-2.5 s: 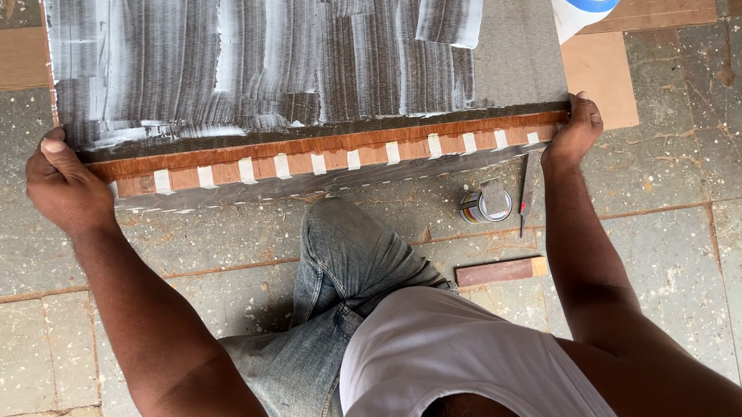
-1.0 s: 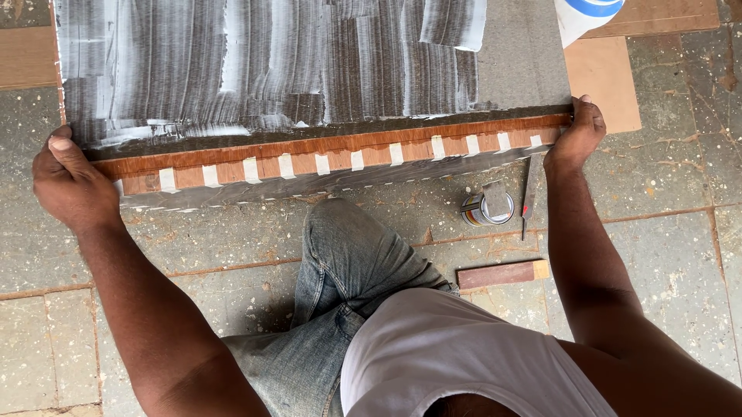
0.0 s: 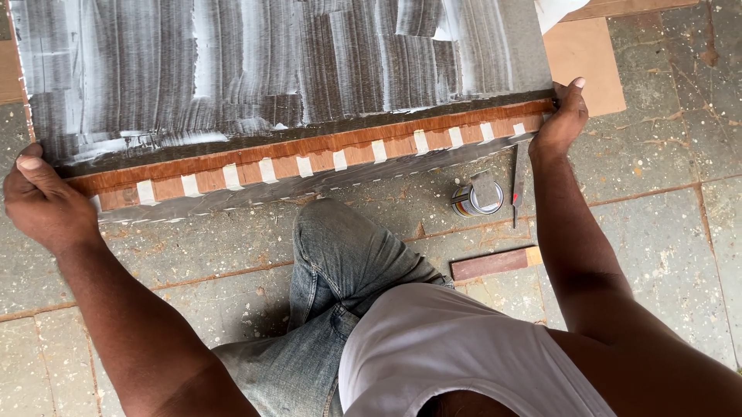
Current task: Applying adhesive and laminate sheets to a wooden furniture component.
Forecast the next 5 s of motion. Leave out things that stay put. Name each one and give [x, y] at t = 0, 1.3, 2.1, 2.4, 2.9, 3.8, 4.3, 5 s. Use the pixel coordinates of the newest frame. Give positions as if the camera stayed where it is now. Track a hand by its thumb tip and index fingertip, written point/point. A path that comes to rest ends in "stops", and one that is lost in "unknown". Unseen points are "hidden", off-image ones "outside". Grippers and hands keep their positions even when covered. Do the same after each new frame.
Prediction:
left hand: [26, 165]/[42, 155] [27, 155]/[32, 161] [22, 182]/[38, 193] [22, 183]/[40, 191] [21, 167]/[27, 163] [22, 165]/[28, 159] [22, 170]/[28, 159] [27, 191]/[39, 196]
right hand: [586, 81]/[553, 82] [576, 81]/[545, 74] [581, 88]/[545, 82] [580, 91]/[544, 85] [582, 91]/[544, 85] [585, 92]/[543, 85] [587, 92]/[546, 86] [584, 94]/[551, 102]

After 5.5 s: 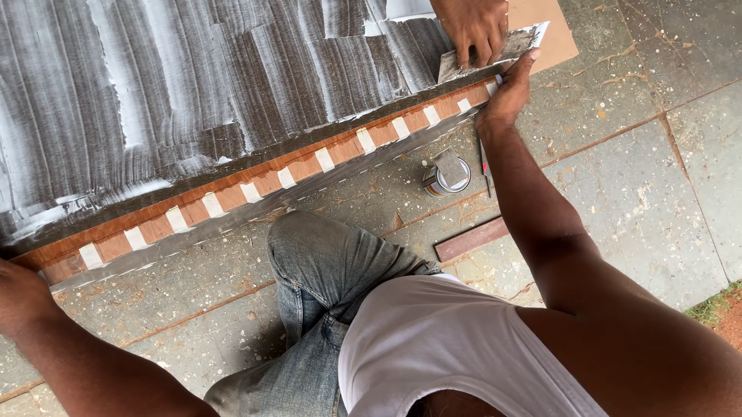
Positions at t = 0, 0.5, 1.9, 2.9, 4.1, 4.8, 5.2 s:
left hand: outside/[11, 263] outside/[26, 262] outside/[17, 269] stops
right hand: [540, 55]/[506, 56] [538, 56]/[504, 47] [533, 53]/[498, 59] [536, 54]/[505, 67] [530, 51]/[502, 66] stops

